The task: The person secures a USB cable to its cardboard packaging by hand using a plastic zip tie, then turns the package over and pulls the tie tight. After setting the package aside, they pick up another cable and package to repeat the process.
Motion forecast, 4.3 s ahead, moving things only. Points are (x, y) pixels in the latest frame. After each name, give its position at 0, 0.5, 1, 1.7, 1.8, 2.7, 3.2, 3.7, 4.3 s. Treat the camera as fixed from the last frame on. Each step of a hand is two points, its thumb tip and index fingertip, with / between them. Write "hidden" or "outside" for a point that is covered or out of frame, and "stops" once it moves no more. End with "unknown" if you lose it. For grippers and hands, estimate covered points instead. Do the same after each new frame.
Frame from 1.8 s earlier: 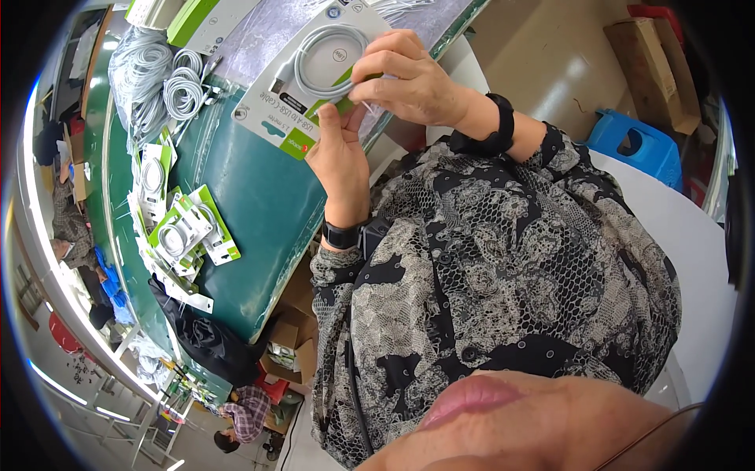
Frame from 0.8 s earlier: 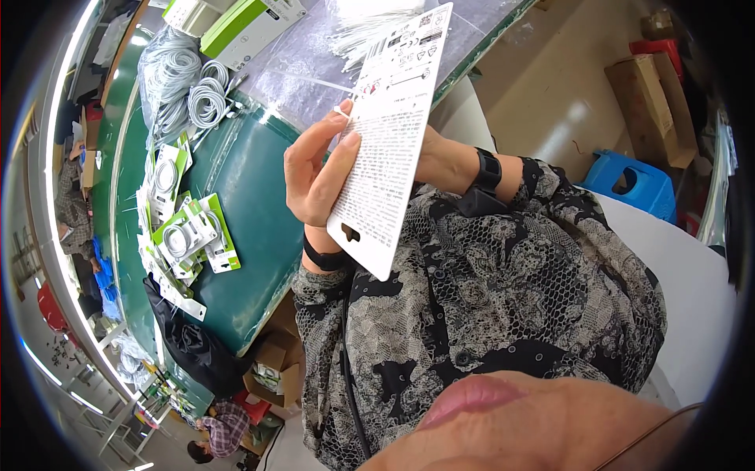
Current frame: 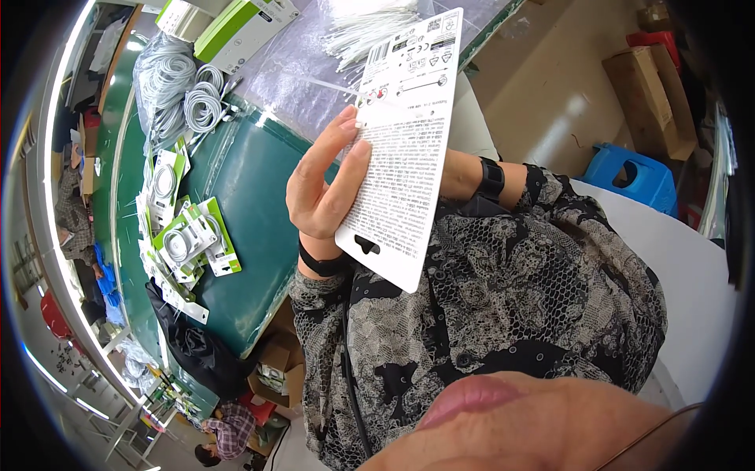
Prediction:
white and green cardboard packaging card: (401, 144) (399, 141) (326, 109) (322, 114) (320, 117) (318, 117) (332, 132) (378, 144) (358, 110)
coiled white USB cable: hidden hidden (346, 96) (340, 101) (340, 106) (333, 107) (350, 118) (355, 113) (360, 107)
white plastic zip tie: (356, 125) (366, 121) (377, 117) (342, 118) (335, 126) (356, 133) (353, 136) (351, 139) (368, 148)
left hand: (376, 157)/(365, 139) (375, 157)/(365, 139) (333, 140)/(316, 118) (327, 143)/(317, 124) (330, 146)/(316, 126) (321, 145)/(313, 125) (333, 155)/(319, 142) (367, 158)/(354, 146) (336, 141)/(345, 123)
right hand: (396, 150)/(351, 126) (413, 120)/(381, 114) (388, 116)/(386, 109) (359, 131)/(363, 122) (359, 133)/(362, 123) (370, 138)/(366, 127) (376, 138)/(369, 127) (381, 134)/(373, 122) (375, 114)/(364, 88)

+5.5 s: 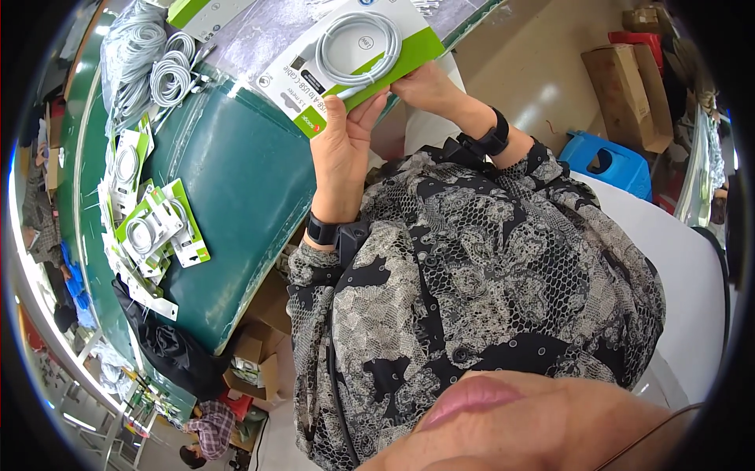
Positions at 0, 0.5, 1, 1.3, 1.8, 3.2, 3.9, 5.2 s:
white and green cardboard packaging card: (349, 61) (349, 61) (328, 60) (335, 65) (343, 72) (344, 89) (363, 100) (295, 93)
coiled white USB cable: (357, 49) (354, 54) (333, 50) (347, 58) (346, 65) (353, 89) (377, 104) (304, 101)
white plastic zip tie: (372, 79) (366, 81) (346, 78) (352, 89) hidden hidden (370, 75) hidden
left hand: (326, 96)/(341, 74) (322, 94)/(328, 77) (305, 96)/(313, 78) (297, 94)/(312, 79) (343, 96)/(336, 73) (327, 111)/(332, 93) (336, 121)/(326, 99) (318, 124)/(307, 106)
right hand: (374, 73)/(368, 59) (373, 96)/(362, 75) (402, 83)/(405, 62) (402, 79)/(391, 66) (380, 109)/(377, 90) (372, 122)/(355, 88) (374, 126)/(354, 97) (358, 31)/(356, 23)

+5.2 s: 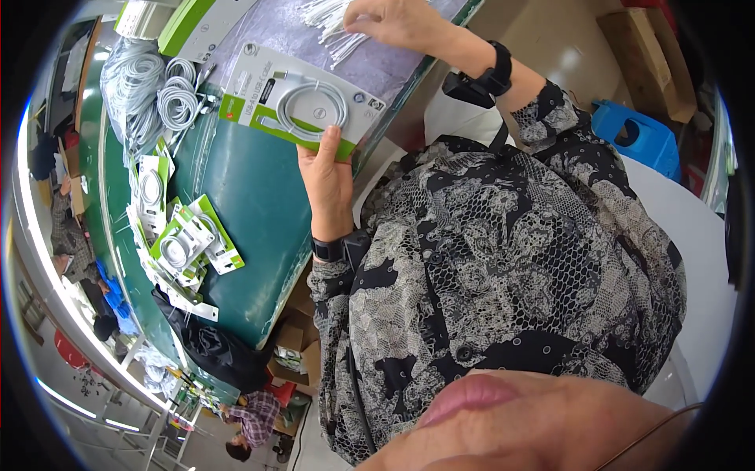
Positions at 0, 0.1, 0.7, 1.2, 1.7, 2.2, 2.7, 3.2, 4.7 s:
white and green cardboard packaging card: (301, 102) (295, 103) (289, 90) (282, 90) (286, 95) (318, 77) (327, 75) (312, 76) (313, 86)
coiled white USB cable: (311, 110) (306, 110) hidden hidden hidden (313, 80) (325, 78) (320, 79) (323, 88)
white plastic zip tie: (342, 28) (340, 30) (349, 91) (331, 102) (329, 104) (318, 129) (335, 123) (346, 112) hidden
left hand: (329, 130)/(316, 113) (328, 127)/(314, 110) (292, 117)/(303, 115) (297, 116)/(300, 114) (301, 120)/(305, 117) (305, 109)/(328, 90) (316, 106)/(333, 85) (333, 107)/(331, 87) (345, 114)/(335, 99)
right hand: (353, 30)/(349, 22) (357, 24)/(355, 19) (373, 84)/(371, 76) (357, 93)/(357, 86) (353, 93)/(354, 86) (356, 93)/(343, 85) (378, 73)/(362, 62) (365, 105)/(348, 97) (367, 107)/(352, 103)

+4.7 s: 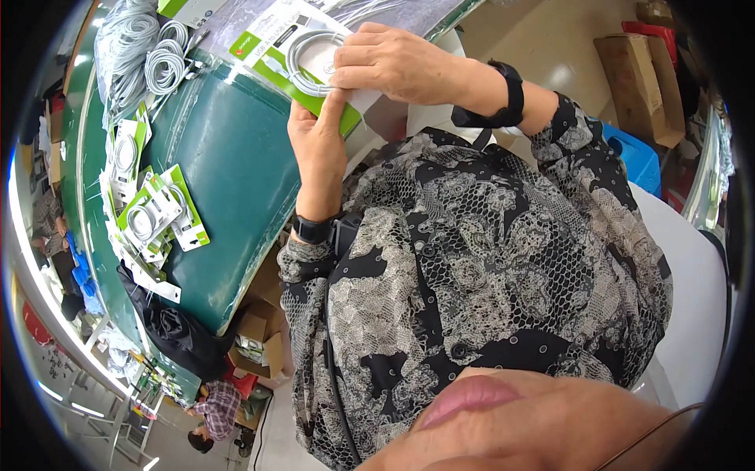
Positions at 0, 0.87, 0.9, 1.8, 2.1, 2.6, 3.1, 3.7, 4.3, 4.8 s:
white and green cardboard packaging card: (307, 59) (314, 53) (318, 53) (335, 59) (305, 58) (419, 108) (449, 131) (456, 128) (273, 38) (310, 52)
coiled white USB cable: (316, 62) (326, 60) (333, 63) (346, 73) (314, 64) hidden hidden hidden (327, 56) (349, 59)
white plastic zip tie: hidden hidden hidden hidden hidden (294, 136) (335, 182) (326, 162) hidden hidden
white plastic zip tie: hidden (375, 121) (377, 123) (370, 146) (352, 122) (321, 76) (350, 77) (352, 72) (355, 67) (354, 79)
left hand: (334, 90)/(326, 75) (338, 89)/(329, 76) (343, 91)/(334, 78) (343, 95)/(320, 75) (316, 88)/(308, 70) (354, 101)/(350, 89) (370, 111)/(384, 102) (377, 107)/(387, 91) (329, 83)/(302, 67) (338, 87)/(318, 78)
right hand: (358, 84)/(344, 78) (367, 70)/(349, 64) (366, 60)/(348, 52) (391, 11)/(382, 11) (382, 97)/(362, 96) (388, 99)/(384, 50) (436, 113)/(413, 54) (408, 132)/(407, 88) (393, 80)/(387, 64) (383, 86)/(366, 69)

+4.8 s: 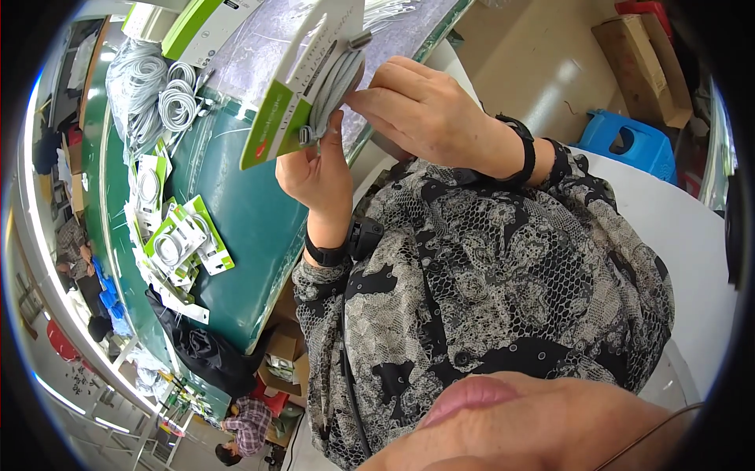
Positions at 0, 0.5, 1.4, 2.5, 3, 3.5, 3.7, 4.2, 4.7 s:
white and green cardboard packaging card: (304, 82) (391, 112) (291, 85) (213, 180) (170, 246) stops
coiled white USB cable: (335, 87) (329, 92) (317, 102) (215, 185) (166, 251) stops
coiled white USB cable: hidden hidden hidden (179, 103) (179, 103) (171, 119) (200, 106) (249, 59) (256, 89)
left hand: (333, 113)/(312, 107) (355, 122)/(337, 107) (327, 132)/(301, 103) (225, 205)/(228, 190) (173, 122)/(169, 123) (172, 125)/(164, 127) (208, 119)/(194, 119) (312, 118)/(310, 103) (238, 120)/(249, 91)
right hand: (373, 108)/(352, 95) (366, 111)/(358, 100) (362, 61)/(345, 51) (276, 162)/(269, 162) (286, 140)/(283, 138) (278, 136)/(275, 133) (260, 111)/(256, 106) (274, 66)/(265, 75) (288, 82)/(277, 94)

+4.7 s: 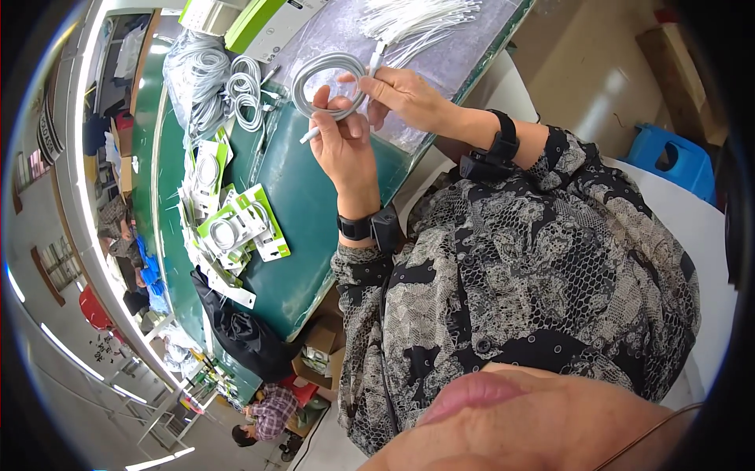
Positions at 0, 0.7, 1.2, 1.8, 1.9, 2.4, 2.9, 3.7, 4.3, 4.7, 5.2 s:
coiled white USB cable: (329, 87) (364, 87) (377, 85) (450, 9) (444, 12) (334, 25) (331, 33) (314, 53) (356, 61) (369, 64) (370, 79)
white and green cardboard packaging card: hidden hidden hidden (292, 9) (285, 15) (335, 26) (342, 25) (339, 49) (356, 61) (368, 64) (359, 67)
left hand: (312, 115)/(322, 88) (341, 97)/(365, 83) (349, 84)/(385, 93) (271, 27)/(240, 17) (252, 37)/(227, 29) (280, 41)/(282, 35) (334, 57)/(332, 42) (314, 74)/(315, 67) (346, 93)/(354, 68) (374, 86)/(363, 65) (369, 86)/(357, 67)
right hand: (363, 83)/(349, 93) (375, 65)/(382, 83) (389, 75)/(389, 83) (473, 16)/(452, 15) (469, 20)/(447, 20) (365, 25)/(348, 30) (366, 35)/(351, 39) (406, 46)/(405, 21) (392, 74)/(380, 66) (397, 78)/(394, 65) (400, 88)/(398, 76)

